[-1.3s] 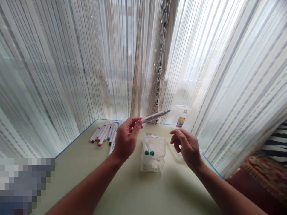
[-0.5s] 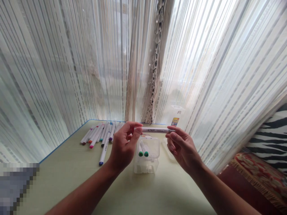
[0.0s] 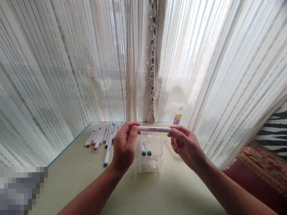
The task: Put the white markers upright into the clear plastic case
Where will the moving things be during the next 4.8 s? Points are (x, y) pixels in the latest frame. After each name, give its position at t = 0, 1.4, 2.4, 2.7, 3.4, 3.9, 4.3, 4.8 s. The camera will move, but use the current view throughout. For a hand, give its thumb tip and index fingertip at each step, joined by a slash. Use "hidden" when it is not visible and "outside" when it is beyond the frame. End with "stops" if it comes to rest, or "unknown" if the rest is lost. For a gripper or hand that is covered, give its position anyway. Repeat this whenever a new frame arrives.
white marker with red end and grey cap: (155, 129) (154, 132) (155, 133) (155, 133) (154, 135) stops
left hand: (137, 126)/(140, 126) (145, 136)/(144, 133) (144, 132)/(145, 134) (146, 135)/(144, 133) (146, 133)/(145, 138) (146, 137)/(146, 135) (147, 136)/(145, 136) (145, 132)/(144, 137)

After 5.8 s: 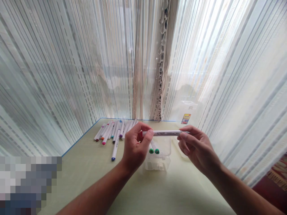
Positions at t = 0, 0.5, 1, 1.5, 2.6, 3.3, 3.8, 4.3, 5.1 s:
left hand: (153, 130)/(152, 135) (153, 131)/(155, 130) (152, 128)/(153, 133) (153, 131)/(155, 130) (151, 130)/(154, 128) (149, 127)/(154, 129) (148, 130)/(155, 128) (148, 129)/(153, 129) (153, 130)/(152, 131)

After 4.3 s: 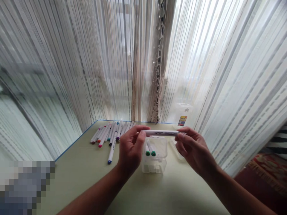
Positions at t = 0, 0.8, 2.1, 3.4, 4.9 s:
white marker with red end and grey cap: (162, 133) (161, 133) (161, 133) (157, 135) (148, 132)
left hand: (145, 131)/(150, 131) (150, 132)/(149, 132) (145, 131)/(149, 131) (140, 130)/(146, 131) (132, 131)/(138, 132)
right hand: (178, 134)/(179, 133) (178, 137)/(177, 134) (178, 137)/(177, 133) (173, 142)/(172, 140) (164, 132)/(163, 131)

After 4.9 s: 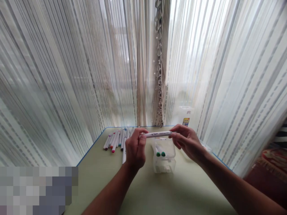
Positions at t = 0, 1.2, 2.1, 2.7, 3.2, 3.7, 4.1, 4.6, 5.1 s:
right hand: (171, 134)/(171, 133) (172, 140)/(173, 138) stops

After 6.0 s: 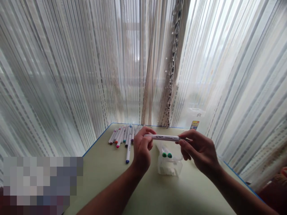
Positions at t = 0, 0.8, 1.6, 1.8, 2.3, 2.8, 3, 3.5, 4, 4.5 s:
white marker with red end and grey cap: (165, 137) (167, 138) (167, 132) (166, 131) (168, 130) (169, 130) (170, 130) stops
left hand: (151, 137)/(155, 137) (154, 134)/(156, 136) (150, 130)/(151, 131) (149, 129)/(150, 128) (148, 130)/(151, 128) (150, 131)/(152, 128) (151, 129)/(152, 128) (150, 129)/(153, 128) (152, 129)/(154, 130) (153, 129)/(154, 133)
right hand: (179, 141)/(179, 141) (182, 137)/(180, 139) (183, 134)/(181, 134) (182, 135)/(180, 133) (185, 133)/(183, 131) (186, 131)/(185, 131) (187, 131)/(186, 133) (187, 131)/(187, 132) (188, 129)/(188, 134) (187, 130)/(186, 130)

